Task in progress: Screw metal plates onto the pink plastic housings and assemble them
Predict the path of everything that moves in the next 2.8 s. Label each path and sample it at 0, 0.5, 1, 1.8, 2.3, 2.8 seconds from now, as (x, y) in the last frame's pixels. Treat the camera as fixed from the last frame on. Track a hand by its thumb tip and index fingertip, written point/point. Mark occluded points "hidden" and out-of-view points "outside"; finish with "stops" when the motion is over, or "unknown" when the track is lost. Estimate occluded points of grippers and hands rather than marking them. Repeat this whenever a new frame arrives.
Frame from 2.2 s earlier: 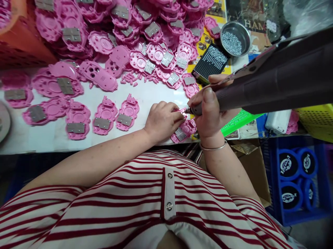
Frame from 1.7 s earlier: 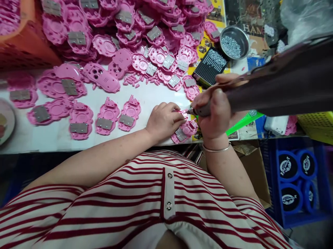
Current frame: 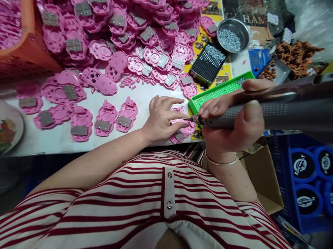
grey electric screwdriver: (271, 113) (257, 87) (256, 86) (254, 85) (264, 131) hidden
left hand: (187, 122)/(185, 115) (179, 120)/(176, 121) (178, 120)/(177, 120) (179, 120)/(177, 120) (175, 109)/(175, 111) (171, 106)/(171, 108)
right hand: (244, 105)/(240, 90) (195, 85)/(200, 70) unknown

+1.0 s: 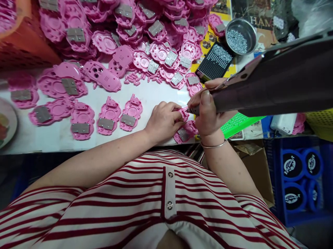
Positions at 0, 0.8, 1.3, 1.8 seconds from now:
grey electric screwdriver: (271, 95) (270, 94) (280, 141) hidden
left hand: (182, 121)/(181, 121) (183, 121)/(181, 121) (180, 110)/(180, 112) (176, 107)/(176, 109)

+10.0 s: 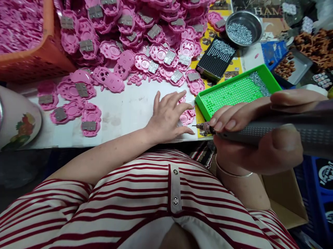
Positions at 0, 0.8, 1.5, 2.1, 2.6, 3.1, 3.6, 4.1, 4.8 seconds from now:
grey electric screwdriver: (271, 131) (267, 104) (268, 89) (324, 134) (321, 132) (293, 130) (277, 118) (275, 124) (268, 110)
pink housing with metal plate: (184, 118) (184, 118) (184, 117) (186, 127) (185, 128) (185, 126) (186, 125) (187, 124) (187, 123)
left hand: (195, 131)/(190, 111) (191, 135)/(192, 113) (188, 126)/(191, 113) (187, 135)/(193, 124) (187, 136)/(192, 124) (190, 135)/(193, 123) (192, 136)/(194, 116) (197, 132)/(192, 122) (194, 129)/(190, 103)
right hand: (280, 122)/(275, 102) (237, 97)/(244, 76) (210, 97)/(214, 82) (293, 121)/(303, 106) (278, 122)/(287, 106) (292, 121)/(295, 99) (261, 109)/(269, 90) unknown

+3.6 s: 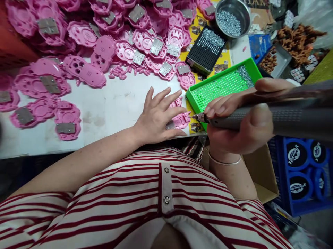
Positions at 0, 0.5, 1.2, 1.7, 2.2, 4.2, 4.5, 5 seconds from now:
grey electric screwdriver: (271, 118) (270, 125) (259, 106) (258, 93) (305, 127) (256, 64) (255, 66) (274, 75)
left hand: (185, 131)/(186, 111) (189, 128)/(183, 118) (186, 124)/(181, 97) (183, 128)/(180, 123) (183, 129)/(179, 124) (180, 107)/(180, 94) (181, 103)/(180, 98) (179, 102)/(179, 100)

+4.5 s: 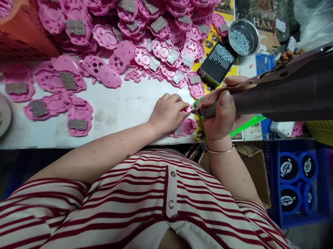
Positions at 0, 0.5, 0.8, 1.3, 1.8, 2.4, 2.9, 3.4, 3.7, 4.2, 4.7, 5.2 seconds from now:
grey electric screwdriver: (268, 95) (282, 105) (292, 111) (311, 124) (300, 133) (301, 137) (308, 154) (304, 130) stops
pink housing with metal plate: (183, 111) (184, 110) (184, 110) (184, 112) (184, 113) (180, 113) (180, 113) (177, 114) (172, 112) (166, 113) (164, 114) (163, 114)
left hand: (189, 111)/(188, 106) (187, 110)/(187, 108) (187, 111)/(188, 108) (188, 114)/(188, 108) (191, 114)/(188, 108) (186, 113)/(184, 103) (183, 113)/(180, 103) (170, 109)/(166, 95) (171, 120)/(170, 109) (163, 119)/(162, 109) (160, 122)/(160, 113) (161, 122)/(158, 113)

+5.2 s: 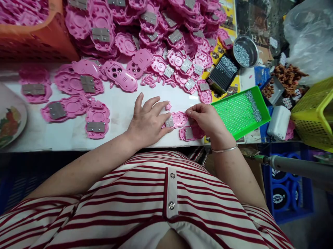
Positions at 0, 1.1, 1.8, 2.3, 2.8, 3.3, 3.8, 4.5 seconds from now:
small pink plastic piece: (169, 107) (169, 107) (182, 105) (181, 113) (185, 116) stops
right hand: (186, 111)/(187, 114) (190, 101)/(190, 106) (181, 104)/(182, 102) (180, 112)/(183, 110) (184, 120)/(185, 115) (184, 118)/(184, 117) (186, 117)/(184, 113) (184, 117)/(183, 116)

